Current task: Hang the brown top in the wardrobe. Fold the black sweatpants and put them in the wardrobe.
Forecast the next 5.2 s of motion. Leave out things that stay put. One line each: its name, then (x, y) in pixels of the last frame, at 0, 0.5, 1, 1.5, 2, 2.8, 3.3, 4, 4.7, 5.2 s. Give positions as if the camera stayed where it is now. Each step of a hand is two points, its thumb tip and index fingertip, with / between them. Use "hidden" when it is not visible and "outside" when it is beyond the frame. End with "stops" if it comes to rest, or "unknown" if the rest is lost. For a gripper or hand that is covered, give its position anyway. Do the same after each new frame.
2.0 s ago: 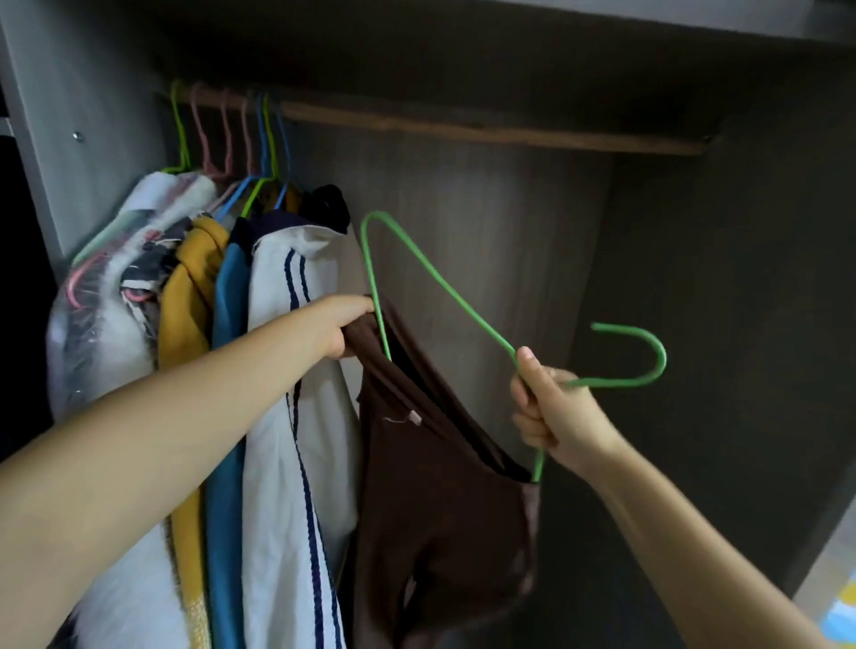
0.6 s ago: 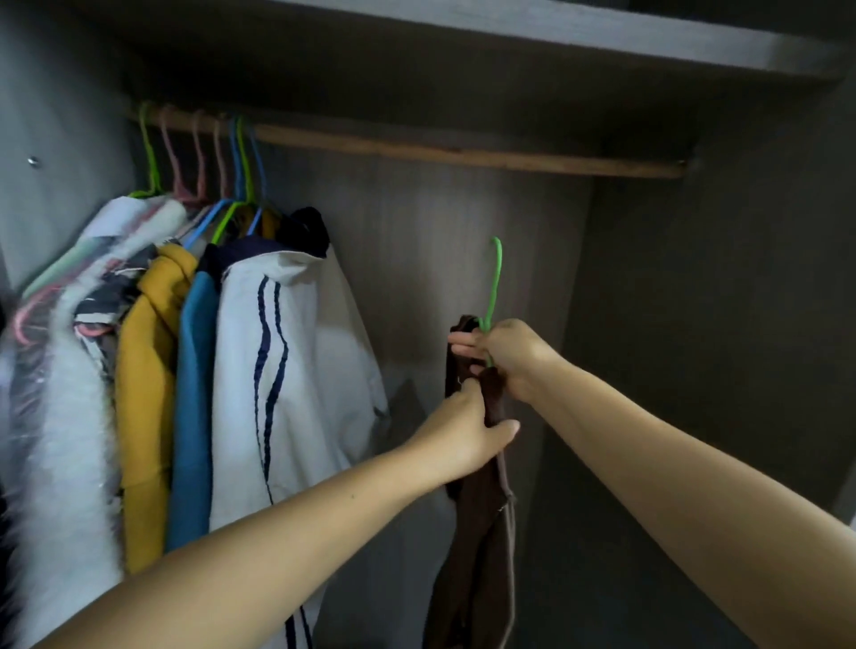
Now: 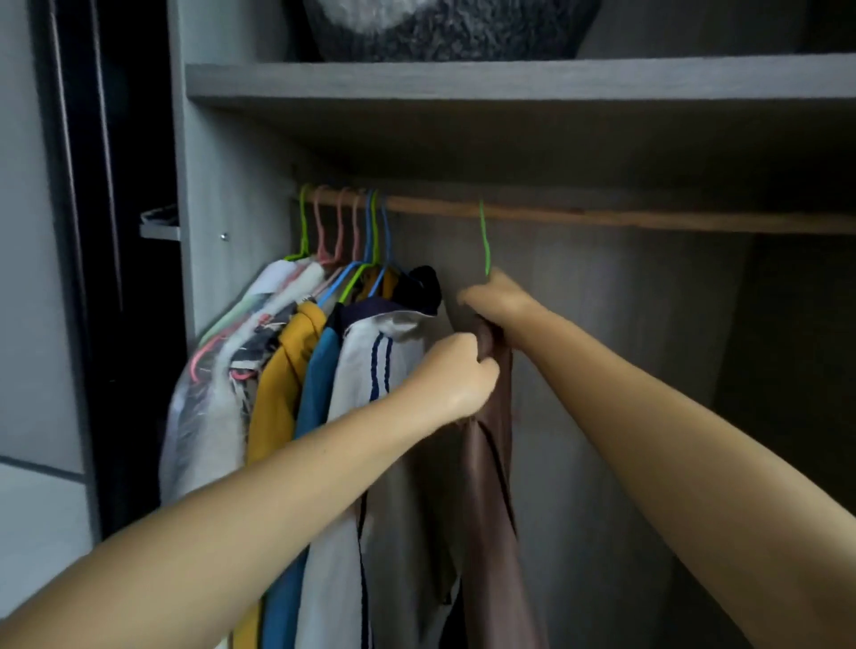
brown top: (492, 495) (397, 402) (402, 445) (396, 426) hidden hidden hidden hidden hidden hidden
green clothes hanger: (487, 261) (398, 235) (405, 262) hidden hidden hidden hidden hidden hidden hidden
left hand: (488, 354)/(476, 367) (373, 311)/(373, 296) (392, 364)/(399, 339) (653, 640)/(666, 638) unknown
right hand: (458, 299)/(463, 289) (371, 272)/(379, 273) (437, 327)/(450, 306) outside unknown

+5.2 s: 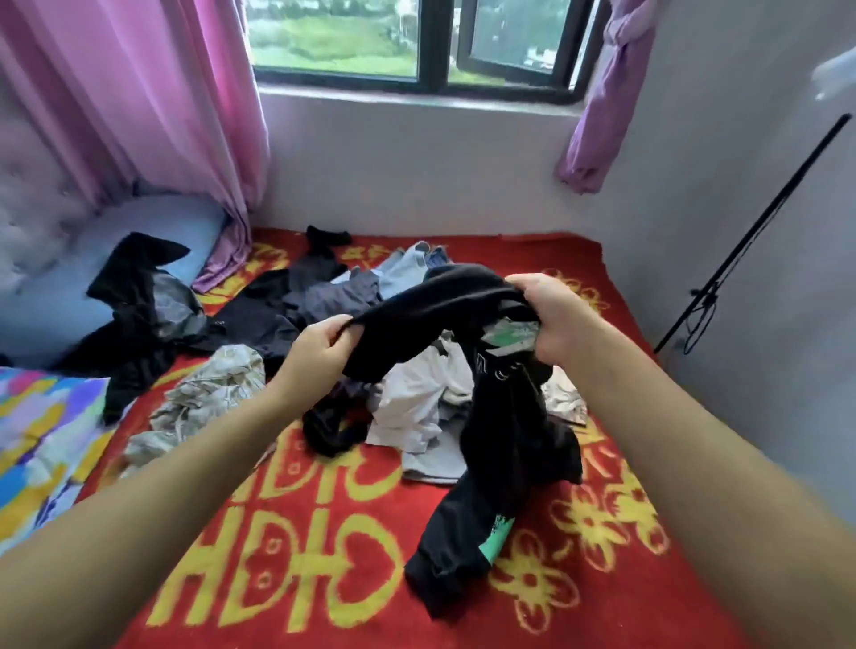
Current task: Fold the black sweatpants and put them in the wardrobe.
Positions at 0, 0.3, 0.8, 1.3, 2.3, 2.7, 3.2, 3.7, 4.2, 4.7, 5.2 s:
black printed sweat garment: (495, 408) (459, 412) (461, 473) (453, 476) (452, 455) (451, 434) (445, 387) (464, 428) (421, 379) (617, 326) (464, 522)
left hand: (361, 325)/(371, 338) (457, 419)/(439, 343) (427, 348)/(454, 364) (404, 371)/(416, 365) (358, 352)/(358, 351) (317, 265)/(324, 276) (474, 216)/(495, 235) (512, 255)/(511, 239) (444, 231)/(447, 228) (489, 179)/(511, 177) (273, 508)/(295, 509)
right hand: (494, 292)/(485, 297) (532, 201)/(506, 191) (460, 453)/(449, 442) (524, 369)/(508, 382) (573, 338)/(562, 343) (586, 273)/(579, 290) (447, 250)/(432, 255) (552, 271)/(519, 252) (580, 374)/(575, 380) (756, 285)/(745, 278) outside/(436, 641)

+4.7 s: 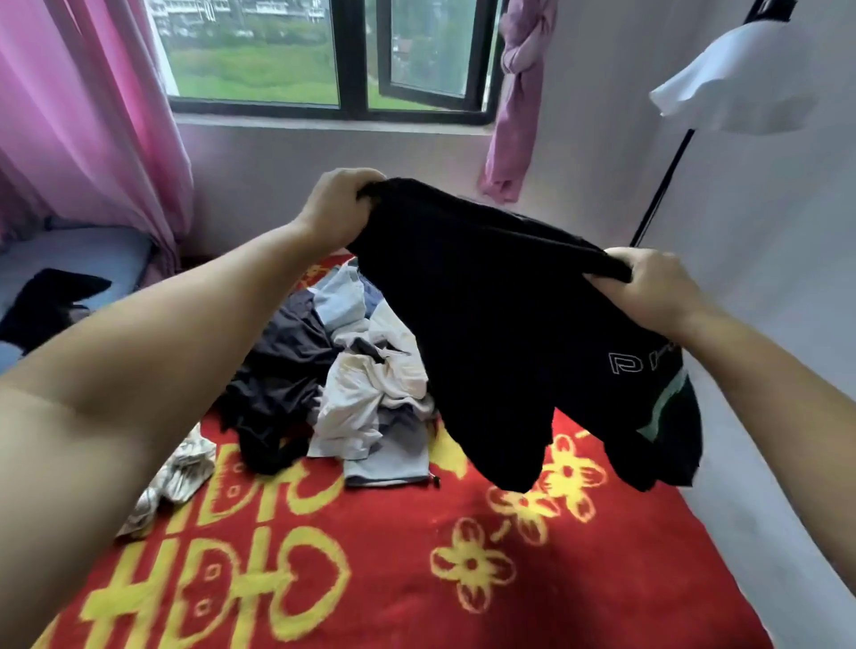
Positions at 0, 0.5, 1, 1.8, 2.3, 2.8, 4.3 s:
black printed sweat garment: (522, 321) (411, 524) (411, 524) (416, 518) (419, 521) (416, 529) (437, 524)
left hand: (364, 199)/(386, 197) (203, 530)/(227, 528) (402, 541)/(411, 538) (418, 516)/(413, 518) (419, 549)/(418, 545) (461, 644)/(463, 604) (531, 617)/(535, 587)
right hand: (583, 272)/(579, 267) outside/(372, 635) (516, 537)/(502, 542) (508, 448)/(510, 444) (534, 447)/(533, 447) (544, 531)/(555, 538) (555, 542)/(554, 544)

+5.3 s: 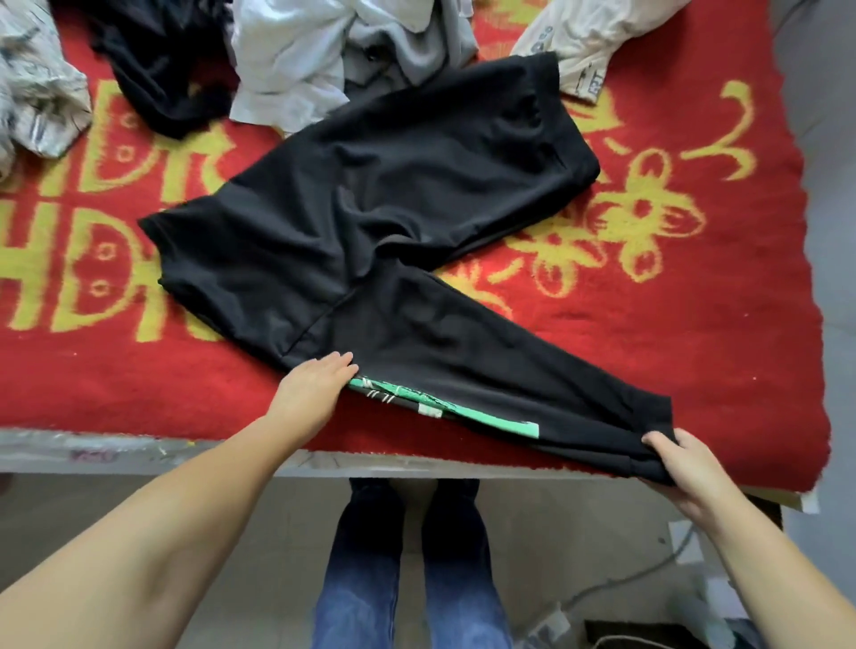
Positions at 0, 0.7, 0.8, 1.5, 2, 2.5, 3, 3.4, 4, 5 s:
black printed sweat garment: (381, 261) (369, 219) (362, 223) (345, 212) (285, 194) (372, 198) (402, 202) (361, 309) (384, 259) (391, 268)
left hand: (329, 380)/(358, 353) (279, 262)/(277, 274) (281, 246)/(277, 252) (163, 247)/(167, 251) (157, 215)/(163, 207) (250, 216)/(295, 179) (262, 227)/(315, 216) (256, 382)/(289, 388) (338, 176)/(340, 164) (308, 333)/(355, 279)
right hand: (642, 442)/(643, 439) (572, 114)/(559, 105) (542, 110)/(532, 108) (298, 278)/(316, 243) (126, 317)/(179, 255) (379, 229)/(412, 197) (320, 287)/(329, 237) (374, 405)/(334, 382) (458, 195)/(451, 178) (400, 342)/(399, 261)

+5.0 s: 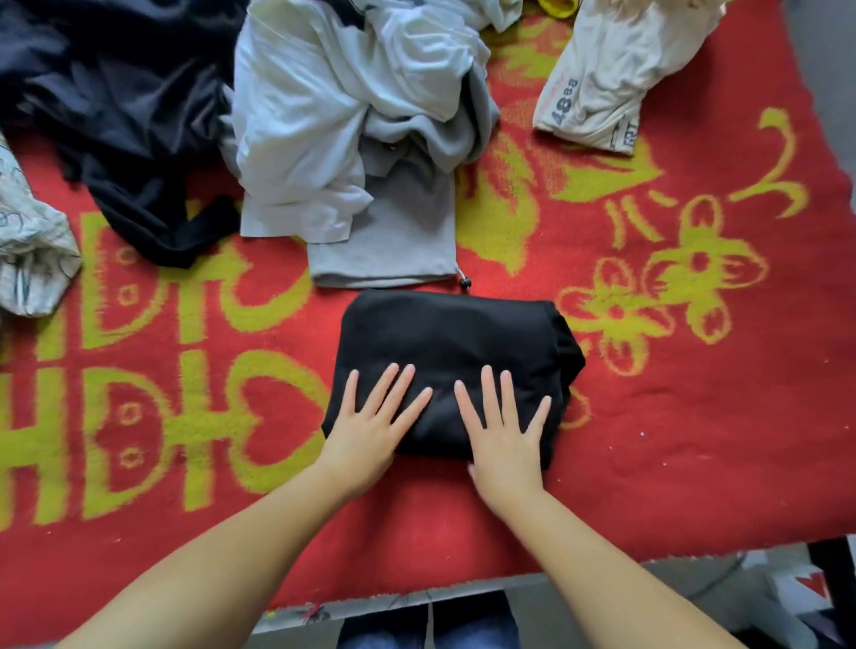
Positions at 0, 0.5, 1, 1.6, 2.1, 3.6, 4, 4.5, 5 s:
black printed sweat garment: (451, 375) (448, 339) (48, 475) hidden hidden outside outside outside outside
left hand: (374, 462)/(413, 392) (380, 369)/(430, 315) (1, 574)/outside unknown
right hand: (475, 454)/(468, 377) (503, 380)/(461, 322) (238, 447)/(34, 419) unknown

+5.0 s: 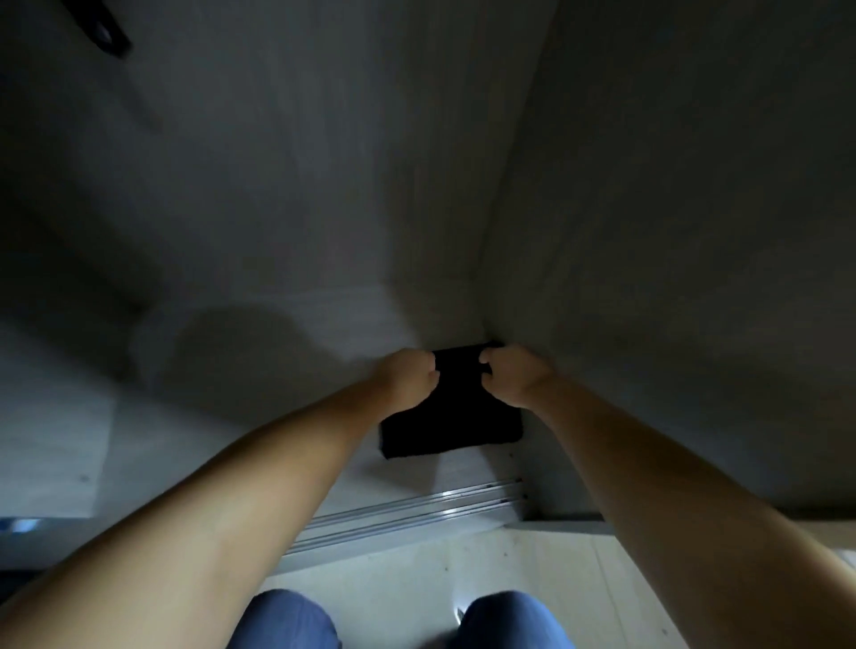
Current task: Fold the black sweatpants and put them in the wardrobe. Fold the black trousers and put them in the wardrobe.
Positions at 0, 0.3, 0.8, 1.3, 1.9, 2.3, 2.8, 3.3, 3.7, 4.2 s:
left hand: (435, 366)/(426, 366) (437, 278)/(413, 308) unknown
right hand: (483, 368)/(484, 364) (517, 293)/(528, 305) unknown

